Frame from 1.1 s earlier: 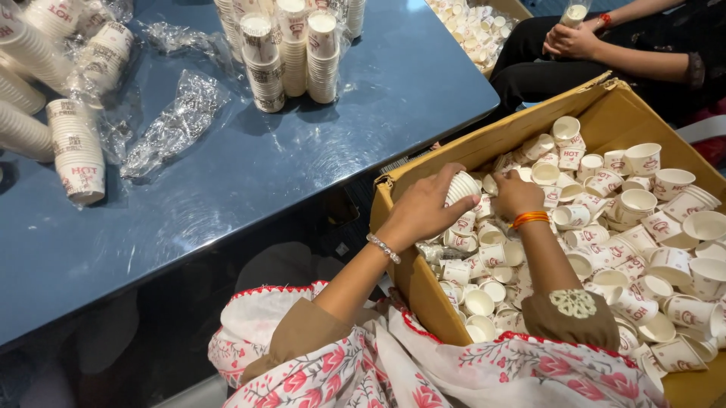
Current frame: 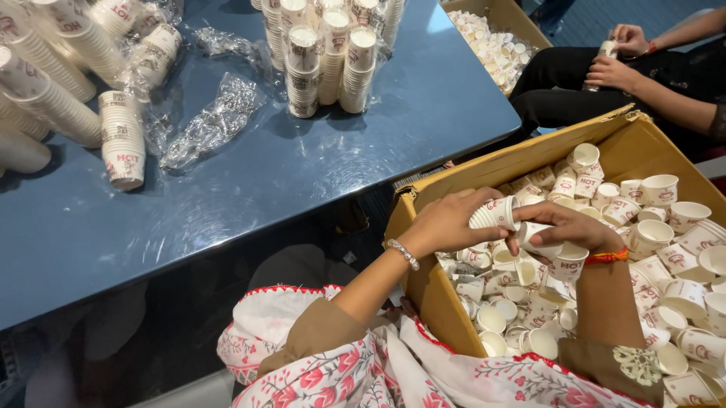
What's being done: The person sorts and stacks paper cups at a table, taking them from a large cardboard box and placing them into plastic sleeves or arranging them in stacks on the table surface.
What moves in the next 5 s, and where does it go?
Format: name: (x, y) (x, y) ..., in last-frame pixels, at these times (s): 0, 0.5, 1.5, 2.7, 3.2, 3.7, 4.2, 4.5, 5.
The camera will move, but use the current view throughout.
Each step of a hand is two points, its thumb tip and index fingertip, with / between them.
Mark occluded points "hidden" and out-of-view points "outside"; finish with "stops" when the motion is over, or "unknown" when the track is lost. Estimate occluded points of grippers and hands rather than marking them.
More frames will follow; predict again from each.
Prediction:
stack of nested paper cups: (493, 214) (489, 221) (489, 237) (249, 153) (252, 163) (260, 164) (253, 157) (258, 159) (259, 161)
handful of white printed paper cups: hidden hidden hidden hidden hidden (505, 94) (397, 130) (345, 148) (333, 154)
left hand: (506, 234)/(502, 195) (511, 233)/(497, 201) (508, 249)/(493, 218) (277, 157)/(241, 135) (278, 172)/(241, 141) (281, 171)/(256, 142) (278, 173)/(239, 129) (278, 173)/(245, 132) (279, 176)/(247, 134)
right hand: (529, 243)/(502, 232) (530, 218)/(504, 196) (554, 189)/(563, 171) unknown

